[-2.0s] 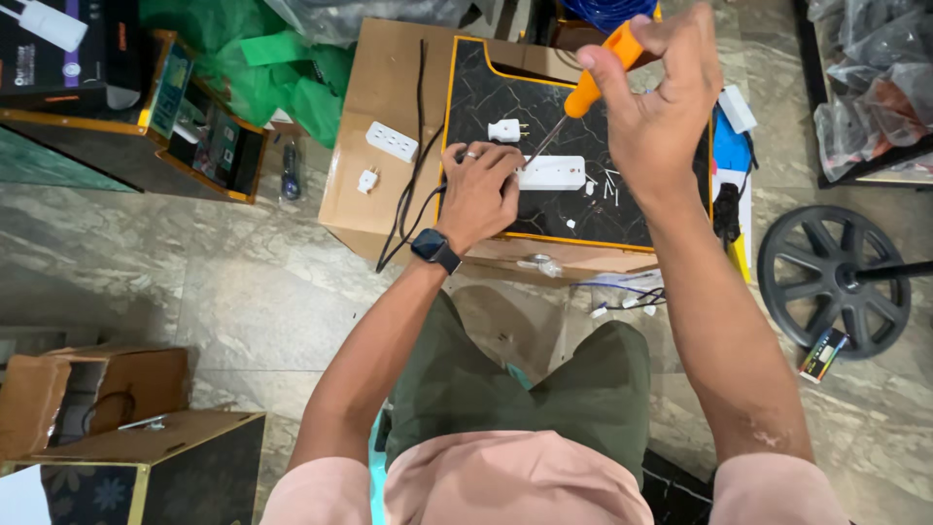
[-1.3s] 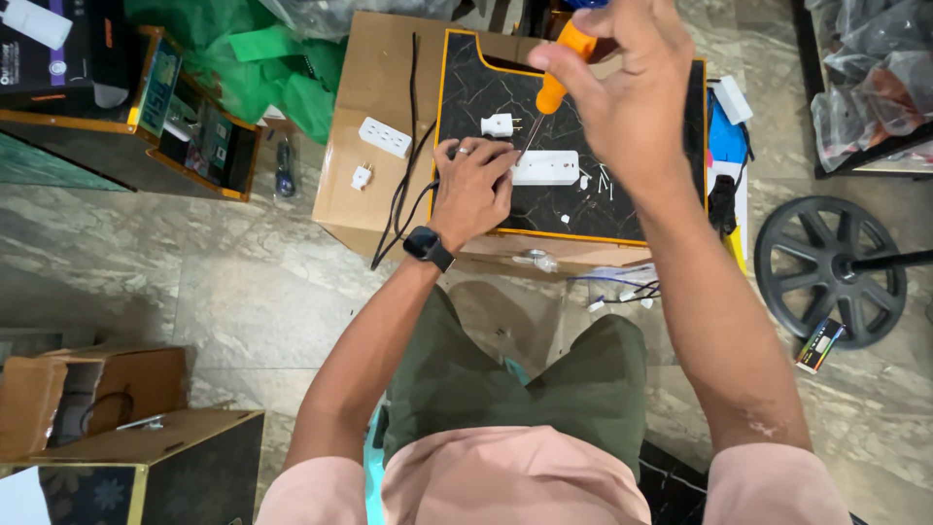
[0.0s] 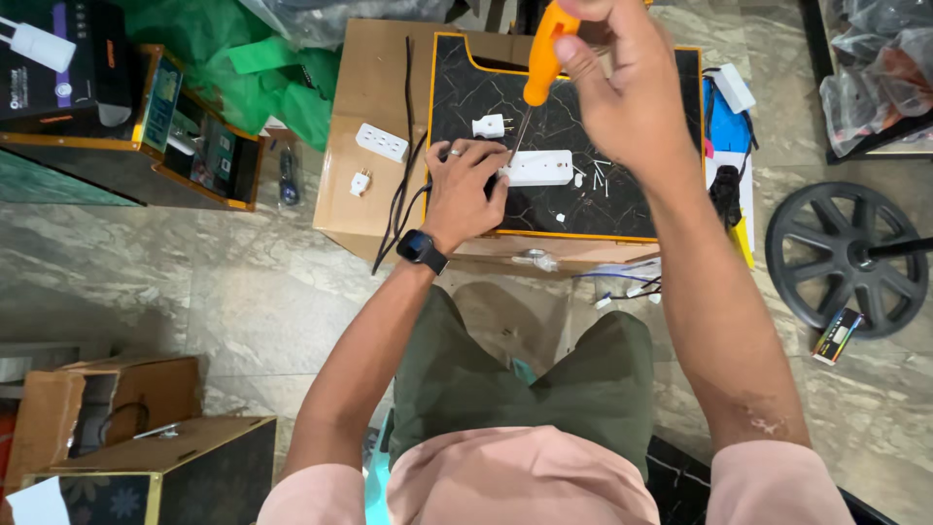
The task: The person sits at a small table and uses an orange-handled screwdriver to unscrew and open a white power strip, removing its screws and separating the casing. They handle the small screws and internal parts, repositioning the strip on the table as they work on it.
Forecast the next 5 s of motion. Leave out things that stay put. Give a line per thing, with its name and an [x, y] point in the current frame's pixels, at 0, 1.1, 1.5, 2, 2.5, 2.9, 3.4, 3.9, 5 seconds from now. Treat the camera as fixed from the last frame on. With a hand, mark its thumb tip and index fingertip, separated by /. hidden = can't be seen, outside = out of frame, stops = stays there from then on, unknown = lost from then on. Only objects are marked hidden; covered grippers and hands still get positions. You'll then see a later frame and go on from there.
orange-handled screwdriver: [538, 85] [549, 91] [553, 92] [552, 98] [553, 89] [553, 96] [543, 94] [552, 92] [606, 92]
left hand: [502, 180]/[509, 158] [500, 174]/[508, 160] [507, 161]/[517, 160] [509, 147]/[509, 155] [504, 160]/[514, 160] [501, 168]/[511, 158] [497, 168]/[508, 159] [502, 172]/[509, 156] [494, 161]/[520, 133]
right hand: [557, 49]/[568, 23] [547, 48]/[582, 24] [547, 55]/[579, 20] [530, 71]/[579, 31] [547, 62]/[582, 15] [538, 68]/[585, 40] [539, 67]/[568, 28] [561, 68]/[585, 34] [598, 97]/[659, 21]

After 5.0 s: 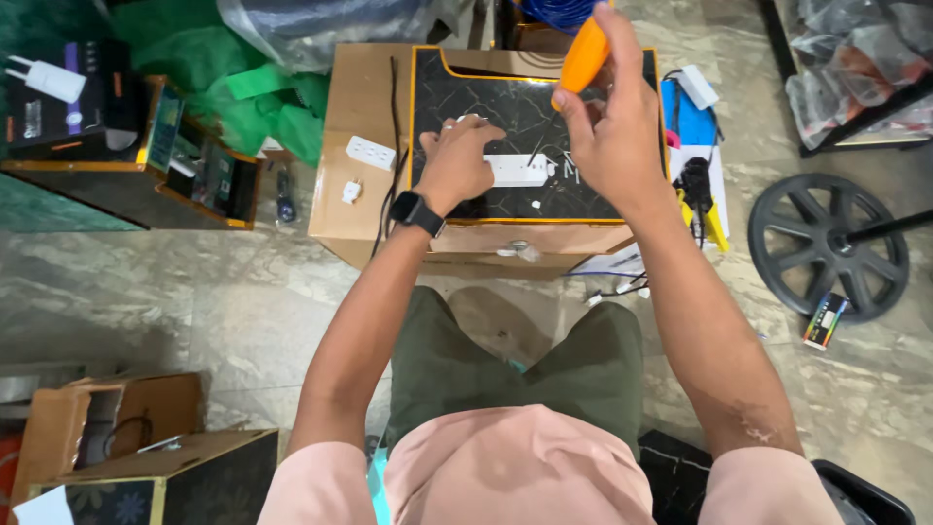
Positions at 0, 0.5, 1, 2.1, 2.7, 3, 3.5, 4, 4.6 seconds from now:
left hand: [478, 165]/[501, 138] [522, 176]/[527, 167] [524, 178]/[528, 169] [521, 184]/[535, 166] stops
right hand: [564, 93]/[609, 19] [575, 100]/[622, 32] [569, 101]/[616, 24] [566, 42]/[599, 9] [571, 43]/[593, 31] [581, 44]/[591, 17] [575, 41]/[612, 7] [561, 50]/[597, 15] [564, 51]/[599, 20]

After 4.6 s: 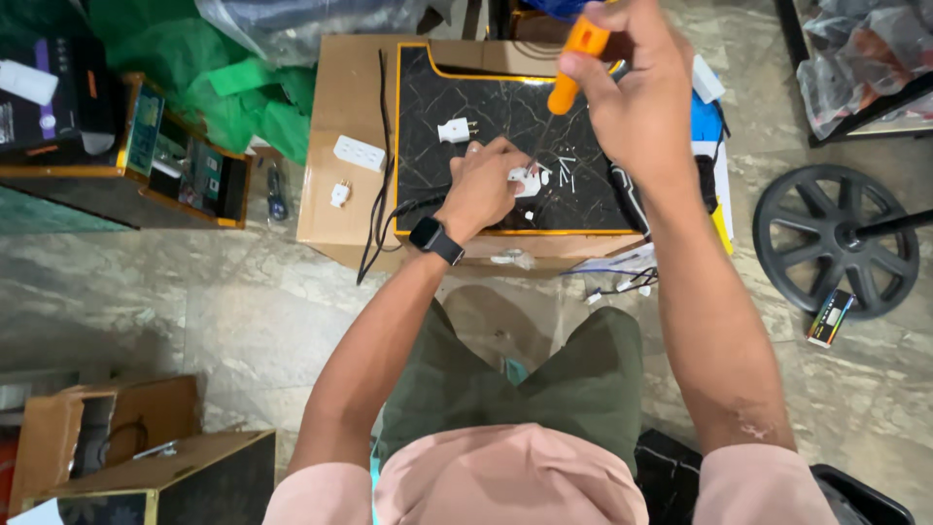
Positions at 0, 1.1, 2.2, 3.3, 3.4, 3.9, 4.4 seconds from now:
orange-handled screwdriver: [564, 93] [556, 106] [548, 105] [550, 112] [555, 114] [540, 115] [544, 114]
left hand: [514, 189]/[532, 172] [503, 189]/[522, 139] [508, 190]/[519, 136] [512, 187]/[522, 137] [511, 188]/[519, 138] [490, 200]/[484, 165] [491, 194]/[488, 180]
right hand: [557, 51]/[595, 18] [561, 78]/[583, 24] [558, 51]/[594, 19] [561, 61]/[596, 23] [566, 55]/[614, 22] [547, 79]/[595, 33] [564, 69]/[614, 34]

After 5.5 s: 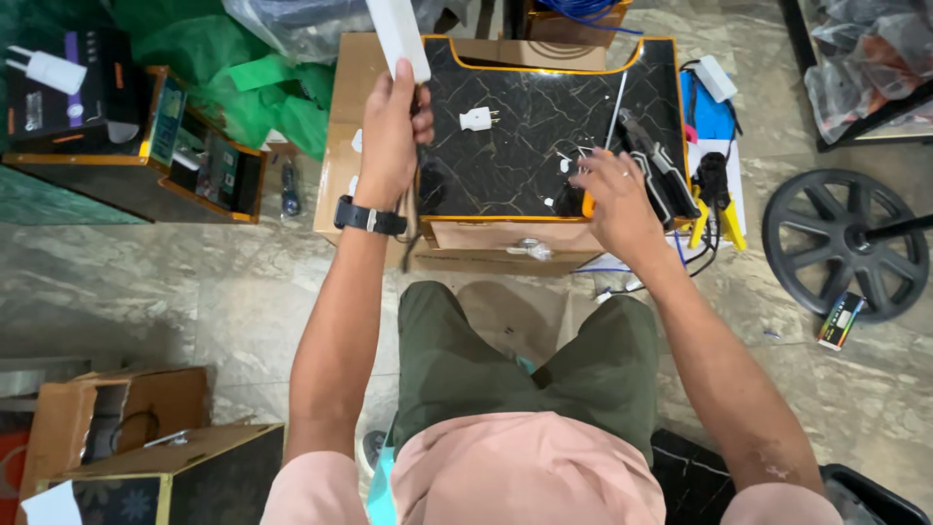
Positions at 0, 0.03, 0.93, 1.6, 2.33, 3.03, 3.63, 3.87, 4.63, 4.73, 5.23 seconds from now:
white power strip: [398, 35] [393, 34] [506, 83] [314, 29] [459, 66] [484, 61] hidden hidden hidden hidden hidden
black power cord: [411, 219] [412, 217] [522, 164] [408, 101] [658, 145] [484, 215] [443, 221] [418, 139] [371, 198] [383, 204] [375, 208]
left hand: [401, 64]/[418, 81] [394, 58]/[413, 78] [530, 176]/[523, 116] [367, 21]/[366, 41] [473, 131]/[455, 94] [478, 101]/[464, 60] [554, 106]/[549, 99] [529, 122]/[546, 111] [516, 146]/[519, 134] [516, 145]/[517, 136] [539, 156]/[541, 139]
right hand: [597, 198]/[573, 178] [595, 191]/[570, 170] [505, 100]/[521, 98] [568, 206]/[567, 207] [619, 123]/[599, 82] [528, 153]/[526, 168] [467, 167]/[463, 175] [478, 180]/[473, 182] [510, 152]/[516, 159] [529, 163]/[531, 157] [636, 189]/[660, 172]

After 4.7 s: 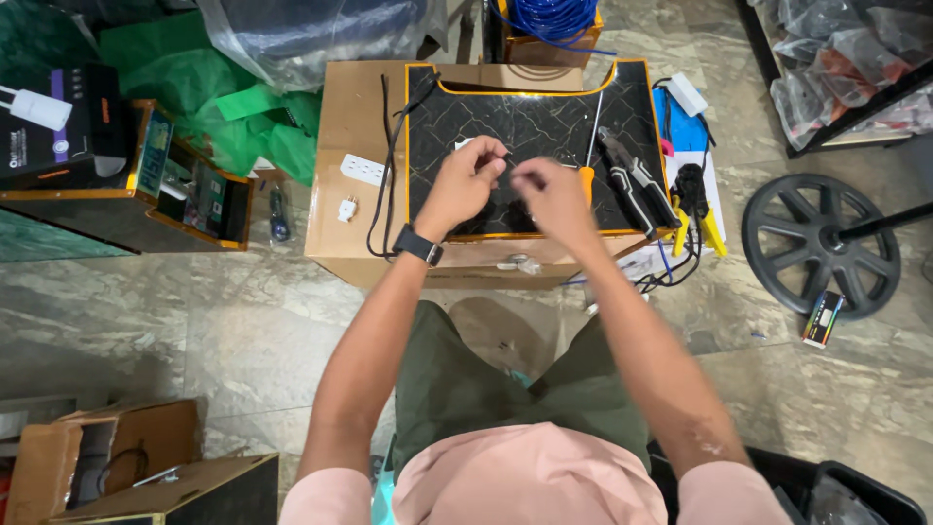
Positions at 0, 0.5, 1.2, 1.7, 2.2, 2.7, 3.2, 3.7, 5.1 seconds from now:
black power cord: [373, 226] [366, 230] [372, 238] [375, 237] [386, 235] [387, 240] [401, 236] stops
black and grey wire stripper pliers: [631, 178] [621, 172] [572, 177] [569, 181] [569, 191] [563, 200] [602, 204] [602, 204] [574, 199]
left hand: [502, 164]/[503, 155] [524, 173]/[526, 157] [520, 170]/[517, 161] [520, 170]/[517, 158] [523, 173]/[519, 162] [514, 163]/[516, 159] [448, 144]/[456, 140] [519, 157]/[529, 156] [548, 177]/[542, 170]
right hand: [515, 181]/[517, 174] [620, 201]/[641, 184] [596, 209]/[590, 197] [586, 213]/[581, 201] [566, 226]/[591, 203] [555, 222]/[572, 239] [599, 230]/[621, 241] [599, 228]/[597, 230] [567, 218]/[559, 172]

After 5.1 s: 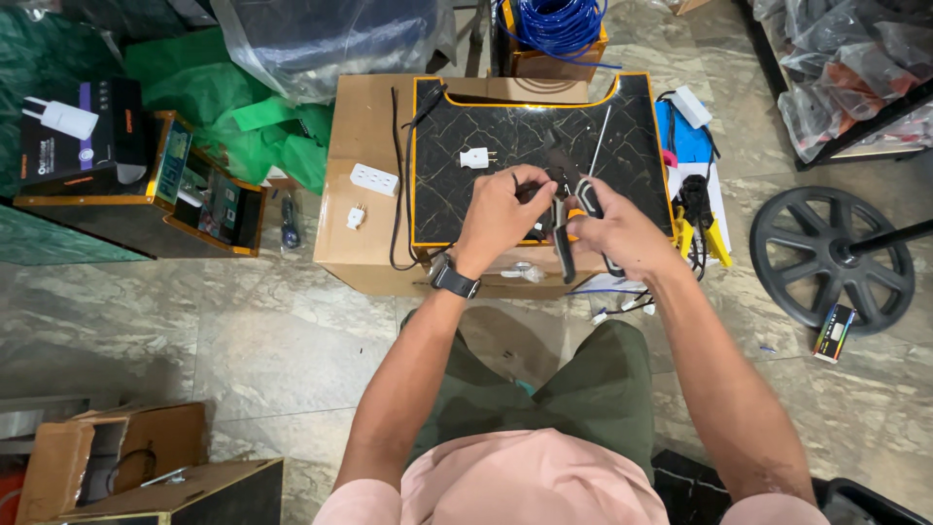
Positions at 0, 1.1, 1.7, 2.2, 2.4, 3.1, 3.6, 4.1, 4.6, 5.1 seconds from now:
orange-handled screwdriver: [590, 178] [590, 178] [590, 178] [590, 178] [590, 178] [590, 178] [590, 178] [590, 178] [590, 181] [601, 136]
black power cord: [408, 241] [408, 239] [408, 241] [409, 242] [409, 242] [408, 245] [363, 241] stops
black and grey wire stripper pliers: [574, 207] [576, 199] [570, 204] [569, 203] [569, 204] [561, 211] [626, 170] [624, 171] [662, 208] hidden
white two-pin plug: [474, 157] [474, 157] [474, 157] [474, 157] [474, 157] [474, 157] [474, 157] [478, 161] [493, 162] [529, 192]
left hand: [552, 187]/[545, 180] [541, 199]/[509, 200] [538, 186]/[537, 178] [546, 189]/[546, 176] [547, 188]/[547, 176] [544, 213]/[512, 210] [516, 188]/[514, 186] [479, 190]/[473, 140] [497, 183]/[494, 155] [527, 211]/[529, 193]
right hand: [571, 228]/[564, 182] [578, 232]/[569, 204] [580, 237]/[574, 175] [576, 241]/[574, 172] [565, 234]/[555, 192] [554, 242]/[542, 207] [615, 197]/[641, 148] [621, 204]/[616, 172] [611, 208]/[588, 194] [607, 146]/[628, 116]

